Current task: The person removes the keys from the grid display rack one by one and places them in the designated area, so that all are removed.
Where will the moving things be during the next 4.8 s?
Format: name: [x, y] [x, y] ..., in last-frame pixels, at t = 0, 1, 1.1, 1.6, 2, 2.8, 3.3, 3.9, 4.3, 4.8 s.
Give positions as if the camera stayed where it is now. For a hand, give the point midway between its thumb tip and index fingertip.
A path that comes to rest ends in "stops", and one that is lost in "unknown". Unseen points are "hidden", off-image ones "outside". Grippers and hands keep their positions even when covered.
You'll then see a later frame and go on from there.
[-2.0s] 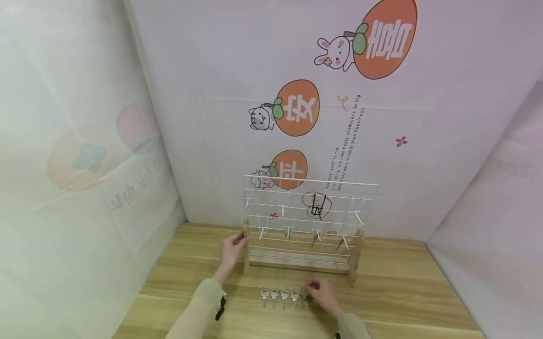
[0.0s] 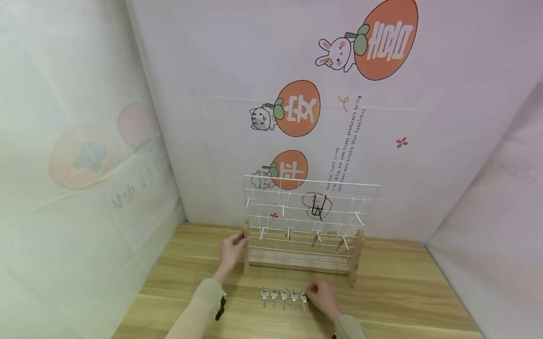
right hand: [312, 294] [309, 281] [308, 278] [302, 261] [298, 249] [296, 236] stops

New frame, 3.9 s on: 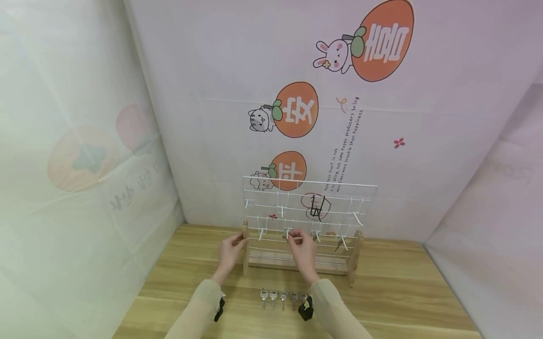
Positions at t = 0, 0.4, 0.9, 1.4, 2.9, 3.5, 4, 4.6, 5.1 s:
silver key: [285, 235] [285, 237] [285, 239] [285, 243] [291, 261] [305, 278] [310, 291] [313, 298] [313, 299]
right hand: [293, 236] [293, 236] [293, 239] [294, 240] [301, 258] [313, 275] [319, 285] [322, 291] [321, 292]

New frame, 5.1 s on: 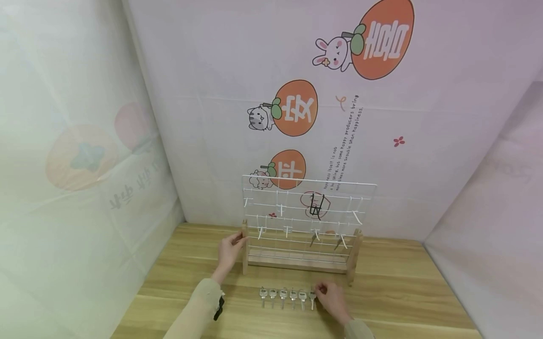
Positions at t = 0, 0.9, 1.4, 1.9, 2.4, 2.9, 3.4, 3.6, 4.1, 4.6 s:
right hand: [321, 291] [321, 291] [321, 291] [320, 292] [320, 293] [320, 291] [319, 279] [319, 272] [324, 249] [325, 239]

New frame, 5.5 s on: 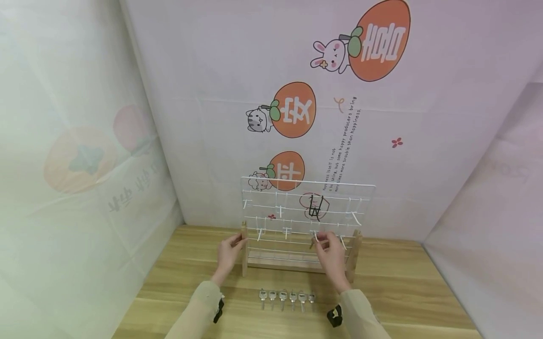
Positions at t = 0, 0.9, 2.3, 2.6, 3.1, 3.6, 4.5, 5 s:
silver key: [313, 241] [312, 242] [314, 250] [315, 253] [321, 265] [325, 278] [324, 296] [322, 298]
right hand: [321, 238] [321, 242] [327, 249] [329, 252] [331, 263] [333, 274] [331, 290] [328, 291]

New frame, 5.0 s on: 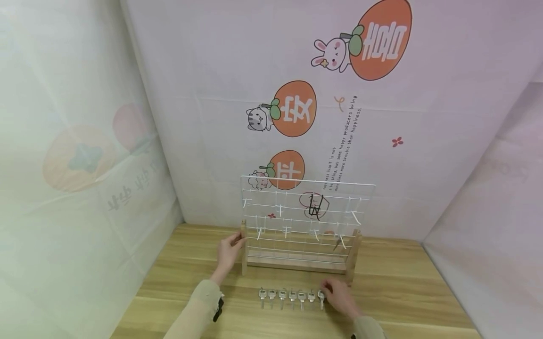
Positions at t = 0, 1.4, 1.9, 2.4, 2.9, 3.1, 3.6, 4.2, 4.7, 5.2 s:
right hand: [327, 290] [325, 293] [325, 292] [329, 284] [339, 263] [345, 255] [349, 244] [347, 243] [347, 245] [348, 248]

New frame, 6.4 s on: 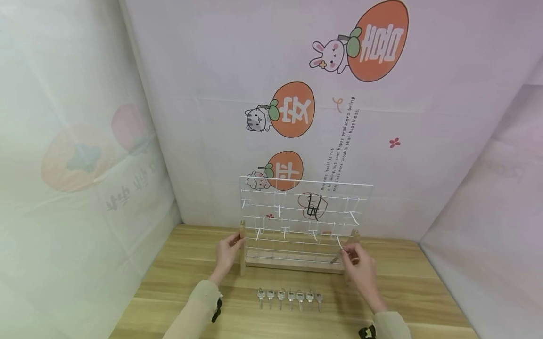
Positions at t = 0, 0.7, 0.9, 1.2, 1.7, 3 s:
silver key: [336, 258] [338, 269] [338, 276] [337, 284] [333, 296] [329, 300]
right hand: [347, 252] [347, 266] [345, 272] [342, 279] [338, 288] [334, 292]

